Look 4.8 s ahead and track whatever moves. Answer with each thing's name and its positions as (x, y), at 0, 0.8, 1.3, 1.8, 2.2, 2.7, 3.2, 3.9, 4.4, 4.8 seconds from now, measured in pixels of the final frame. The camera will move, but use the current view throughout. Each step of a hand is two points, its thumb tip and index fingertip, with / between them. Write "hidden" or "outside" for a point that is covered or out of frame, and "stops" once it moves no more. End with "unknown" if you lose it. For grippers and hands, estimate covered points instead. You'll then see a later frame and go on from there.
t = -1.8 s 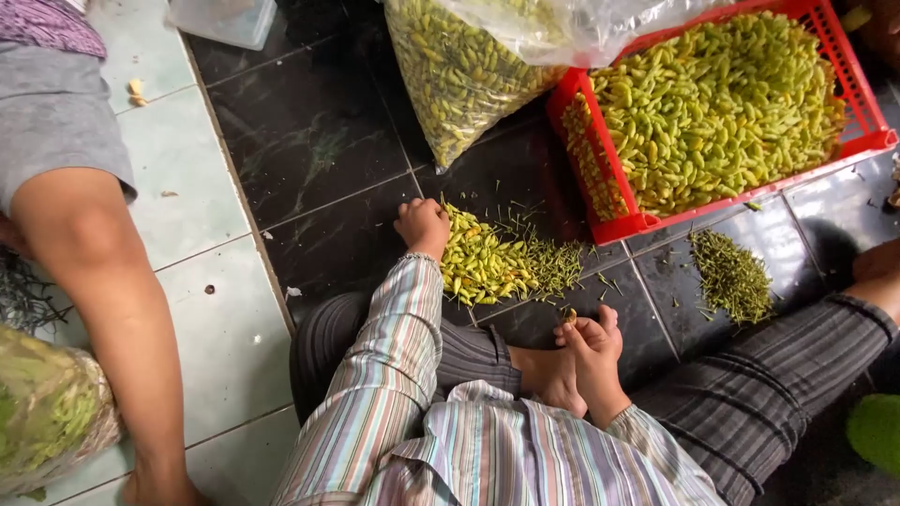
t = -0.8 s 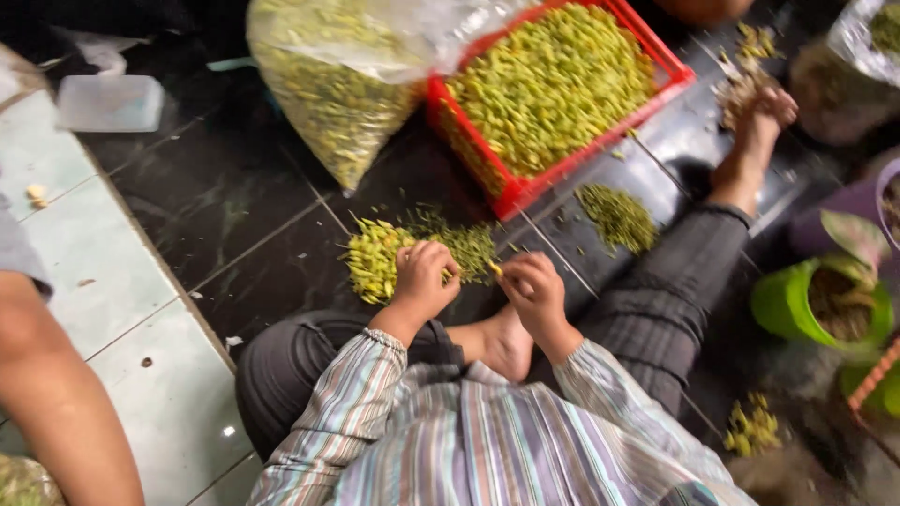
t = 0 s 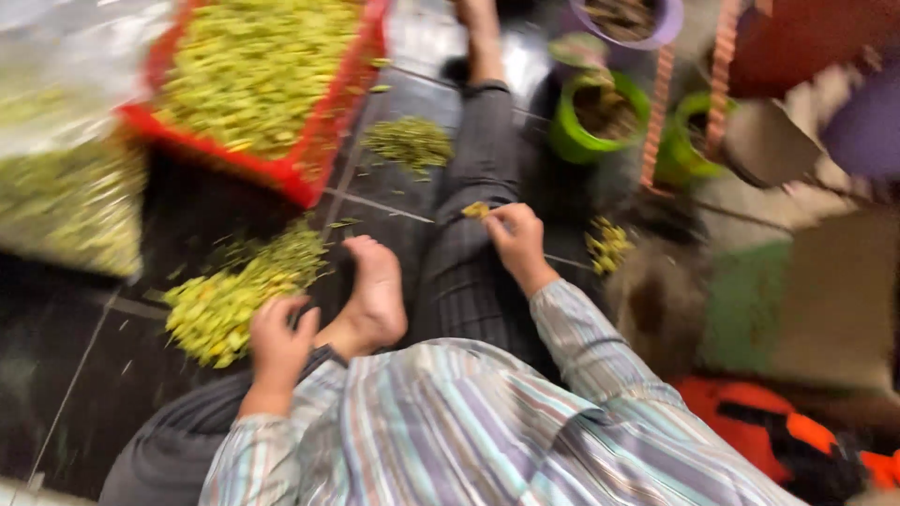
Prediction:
small pile of green chilies: (218, 315) (218, 315) (214, 304) (163, 311) (148, 303) (112, 315) stops
left hand: (317, 313)/(308, 304) (27, 409)/(38, 404) (171, 328)/(192, 342) (160, 319)/(170, 336) (161, 304)/(166, 315) (159, 294)/(161, 300) (162, 295)/(165, 300) (193, 296)/(187, 294) (241, 301)/(249, 305) (247, 294)/(253, 302)
right hand: (487, 221)/(487, 217) (426, 201)/(415, 183) (227, 368)/(201, 375) (254, 341)/(208, 330) (232, 354)/(192, 325) (308, 288)/(298, 274) (295, 285)/(293, 278) (262, 292)/(252, 286) (214, 307)/(213, 302) (224, 296)/(234, 300)

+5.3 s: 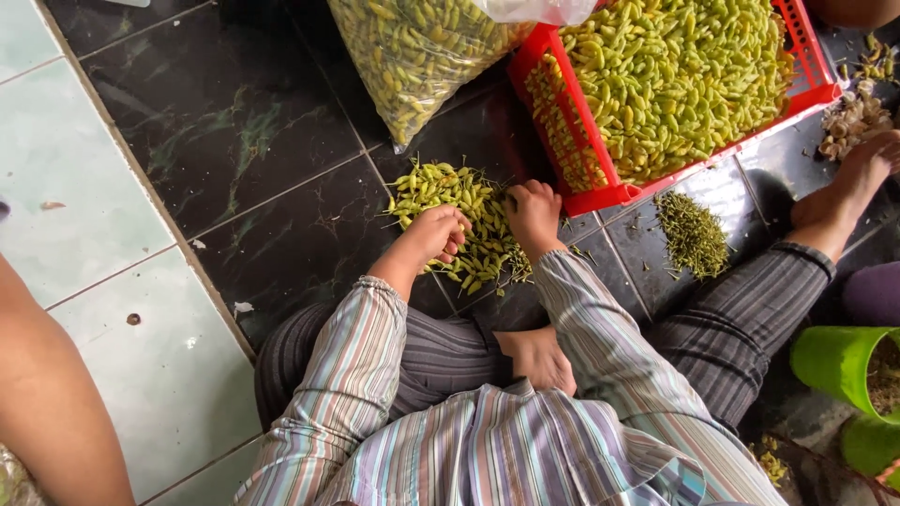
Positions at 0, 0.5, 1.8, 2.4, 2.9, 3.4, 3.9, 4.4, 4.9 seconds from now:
handful of green chilies: (453, 239) (467, 235) (461, 234) (463, 240) (470, 244) (452, 220) (464, 232) stops
left hand: (456, 226)/(467, 229) (487, 239)/(482, 231) (475, 218)/(473, 227) (484, 230)/(484, 232) (493, 231)/(496, 243) (462, 200)/(470, 206) (482, 216)/(479, 219) stops
right hand: (505, 204)/(510, 194) (490, 219)/(499, 232) (498, 221)/(506, 214) (487, 211)/(491, 214) (535, 191)/(536, 195) (496, 218)/(498, 210) (478, 222)/(483, 209) (486, 215)/(489, 217) (530, 203)/(532, 199)

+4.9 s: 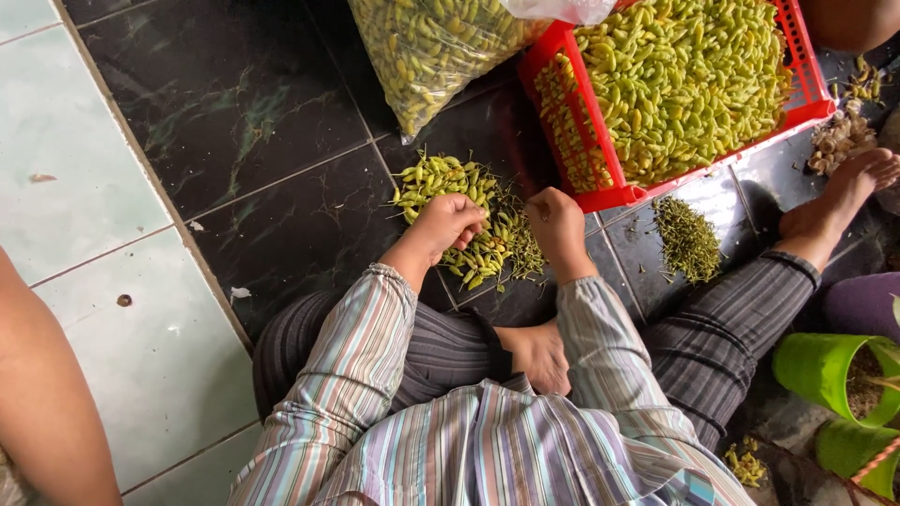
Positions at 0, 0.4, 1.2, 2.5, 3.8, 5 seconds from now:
handful of green chilies: (465, 228) (461, 221) (461, 233) (455, 225) (460, 257) (442, 245)
left hand: (482, 212)/(479, 219) (471, 203)/(477, 206) (488, 211)/(481, 222) (465, 207)/(469, 208) (474, 238)/(472, 246) (445, 223)/(449, 229)
right hand: (531, 207)/(533, 204) (510, 223)/(517, 210) (489, 217)/(496, 211) (503, 216)/(511, 211) (485, 238)/(491, 245) (500, 224)/(505, 220)

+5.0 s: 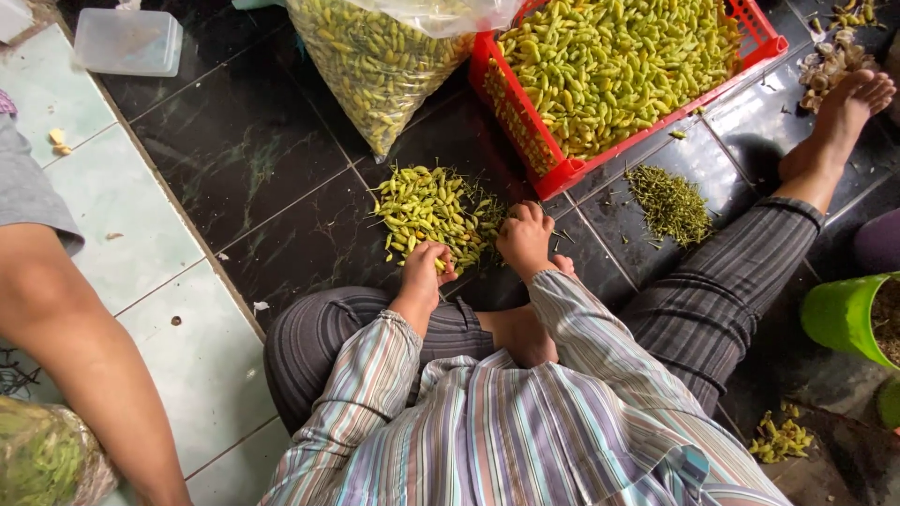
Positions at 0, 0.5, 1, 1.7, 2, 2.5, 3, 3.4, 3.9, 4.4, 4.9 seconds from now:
handful of green chilies: (440, 263) (445, 264) (457, 274) (463, 272) (468, 278) (464, 274) (462, 270) stops
left hand: (440, 243)/(445, 248) (447, 244)/(450, 249) (466, 254)/(467, 255) (480, 276)/(480, 272) (485, 285)/(482, 281) (478, 279)/(477, 281) (464, 251)/(475, 263) (477, 249)/(474, 248) (487, 268)/(481, 272) (469, 251)/(469, 255) (484, 258)/(481, 254)
right hand: (501, 236)/(506, 232) (496, 234)/(498, 230) (485, 250)/(490, 236) (477, 266)/(480, 270) (482, 274)/(484, 277) (488, 253)/(494, 253) (482, 205)/(484, 197) (478, 240)/(482, 244) (491, 250)/(494, 254) (488, 218)/(493, 215) (487, 255)/(492, 262)

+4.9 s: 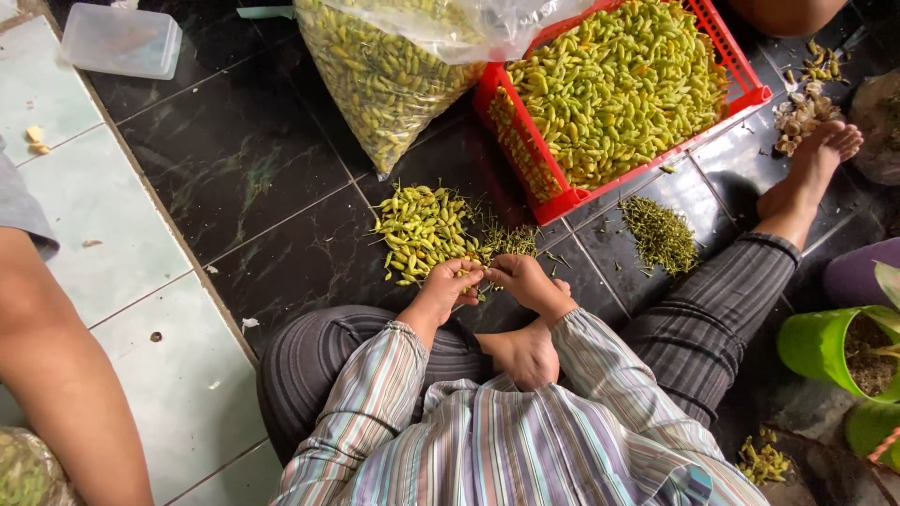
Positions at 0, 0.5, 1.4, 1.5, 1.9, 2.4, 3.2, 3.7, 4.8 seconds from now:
left hand: (482, 273)/(479, 268) (475, 272)/(471, 272) (457, 261)/(462, 262) (457, 261)/(461, 263) (463, 259)/(466, 260) (476, 258)/(474, 262) (456, 254)/(458, 254) (455, 249)/(455, 253) (478, 260)/(475, 263)
right hand: (486, 270)/(490, 277) (477, 265)/(486, 271) (486, 236)/(484, 234) (479, 239)/(482, 232) (495, 232)/(493, 233) (481, 257)/(480, 256) (514, 250)/(518, 244) (497, 249)/(499, 247) (493, 256)/(494, 258)

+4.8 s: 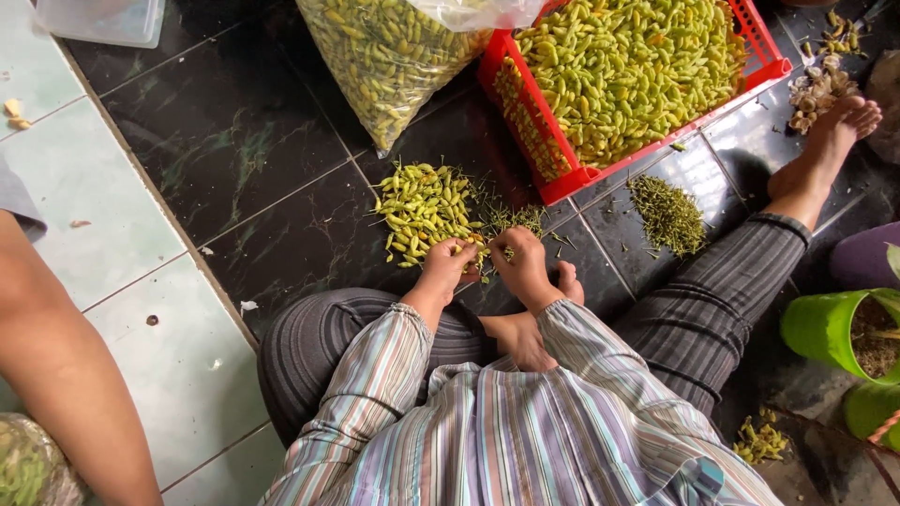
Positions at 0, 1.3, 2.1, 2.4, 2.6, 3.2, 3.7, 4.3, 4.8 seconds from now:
handful of green chilies: (460, 257) (450, 254) (450, 255) (460, 262) (461, 261) (466, 266) (466, 260) (432, 243) (442, 251)
left hand: (477, 245)/(474, 248) (465, 237)/(463, 241) (450, 235)/(447, 235) (469, 242)/(470, 240) (473, 241)/(473, 241) (481, 241)/(479, 245) (476, 238)/(475, 243) (430, 220)/(437, 217) (445, 225)/(445, 228)
right hand: (492, 241)/(494, 242) (471, 237)/(480, 245) (483, 241)/(487, 237) (482, 236)/(481, 217) (478, 239)/(477, 229) (476, 233)/(480, 238) (494, 215)/(500, 222) (467, 240)/(471, 226) (479, 234)/(475, 223)

